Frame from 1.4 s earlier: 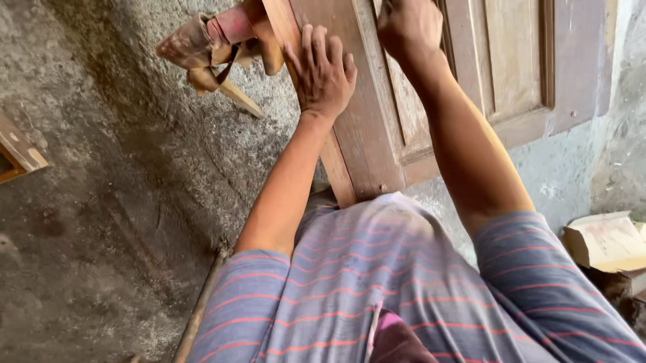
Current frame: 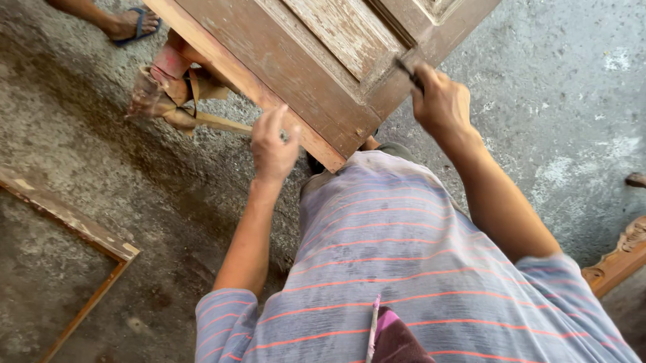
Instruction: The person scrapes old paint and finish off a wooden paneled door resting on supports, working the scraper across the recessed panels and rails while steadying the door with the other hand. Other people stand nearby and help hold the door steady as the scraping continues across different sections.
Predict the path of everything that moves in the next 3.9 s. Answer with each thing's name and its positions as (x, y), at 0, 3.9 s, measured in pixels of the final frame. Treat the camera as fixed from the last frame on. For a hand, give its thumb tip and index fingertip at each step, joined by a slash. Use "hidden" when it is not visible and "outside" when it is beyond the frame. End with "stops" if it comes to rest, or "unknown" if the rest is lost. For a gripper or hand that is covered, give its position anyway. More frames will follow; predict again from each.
metal scraper with dark handle: (412, 76) (449, 18)
left hand: (300, 127)/(285, 105) (322, 41)/(287, 18)
right hand: (413, 89)/(418, 67) (419, 33)/(424, 33)

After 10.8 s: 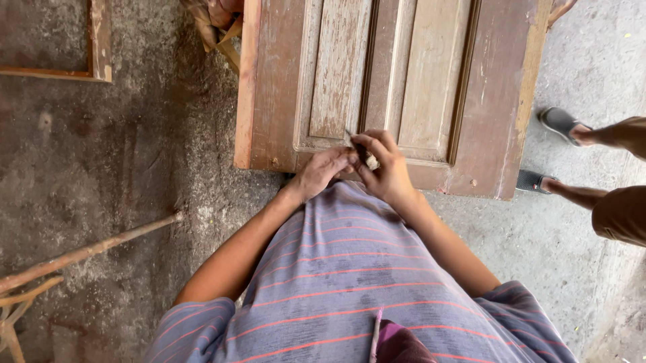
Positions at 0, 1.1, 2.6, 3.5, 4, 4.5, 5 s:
metal scraper with dark handle: (360, 149) (287, 134) (341, 38) (351, 31) (315, 90) (273, 145) (251, 148)
left hand: (344, 157)/(353, 154) (277, 148)/(281, 138) (351, 37)/(344, 3) (354, 45)/(348, 14) (317, 95)/(318, 79) (279, 161)/(270, 139) (255, 166)/(249, 142)
right hand: (352, 158)/(356, 136) (279, 170)/(291, 153) (414, 89)/(436, 62) (415, 89)/(435, 62) (413, 76)/(433, 53) (415, 103)/(422, 96) (388, 150)/(398, 141)

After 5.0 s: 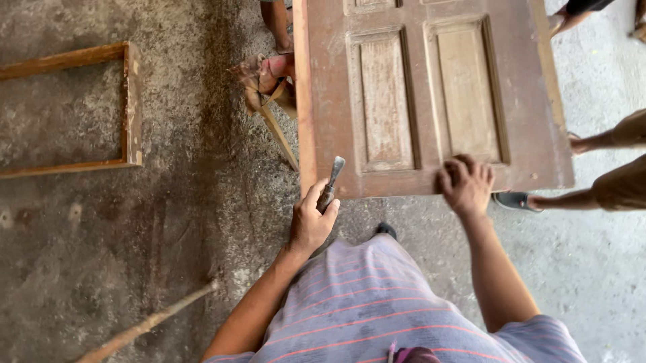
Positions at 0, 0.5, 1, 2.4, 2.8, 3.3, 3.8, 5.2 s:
metal scraper with dark handle: (330, 186) (250, 171) (284, 143) (353, 85) (371, 98) (367, 83) (367, 84) (377, 78)
left hand: (335, 201)/(327, 181) (256, 185)/(250, 168) (283, 156)/(284, 142) outside (351, 32)/(351, 13) (344, 44)/(345, 24) stops
right hand: (443, 173)/(449, 163) (434, 169)/(459, 163) (432, 183)/(453, 181) (341, 94)/(361, 80) (369, 102)/(373, 97) (366, 91)/(369, 80) (366, 94)/(368, 84) (373, 93)/(376, 84)

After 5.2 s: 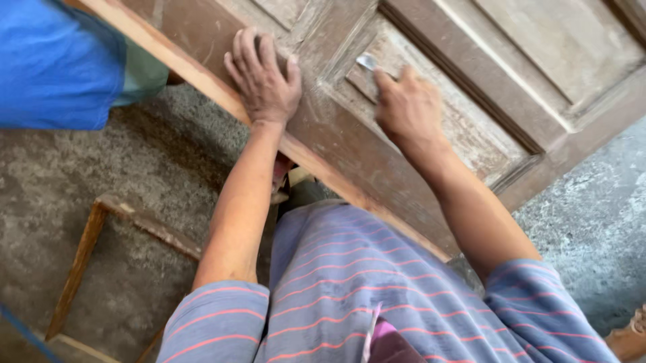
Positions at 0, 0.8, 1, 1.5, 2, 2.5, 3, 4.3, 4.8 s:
metal scraper with dark handle: (378, 74) (395, 80) (387, 68) (396, 69) (393, 65) (404, 45) (407, 50) (399, 42) (404, 48)
right hand: (393, 97)/(382, 81) (396, 89)/(389, 79) (404, 85)/(397, 79) (404, 77)/(395, 63) (403, 80)/(396, 72) (418, 58)/(409, 51) (413, 59)/(406, 47) (405, 49)/(401, 41) (408, 53)/(403, 46)

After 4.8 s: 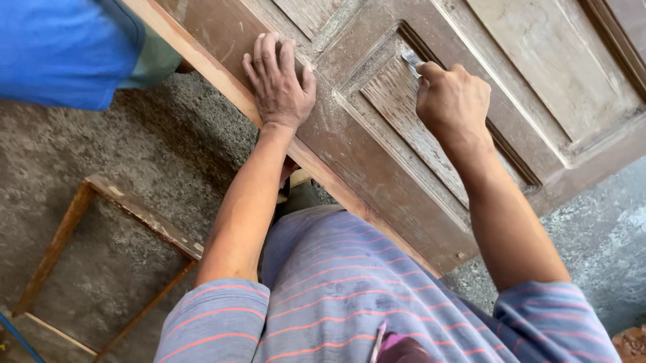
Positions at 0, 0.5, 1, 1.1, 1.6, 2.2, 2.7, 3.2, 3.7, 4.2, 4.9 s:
metal scraper with dark handle: (418, 69) (413, 54) (421, 69) (411, 51) (420, 68) (419, 62) (414, 51) (422, 71) (416, 57) (406, 46) (397, 71)
right hand: (421, 74)/(417, 66) (425, 71)/(421, 63) (425, 74)/(422, 68) (423, 71)/(421, 64) (424, 70)/(420, 60) (431, 65)/(423, 59) (433, 67)/(423, 60) (434, 74)/(432, 73) (428, 70)/(422, 61) (426, 60)/(418, 59) (408, 84)/(405, 75)

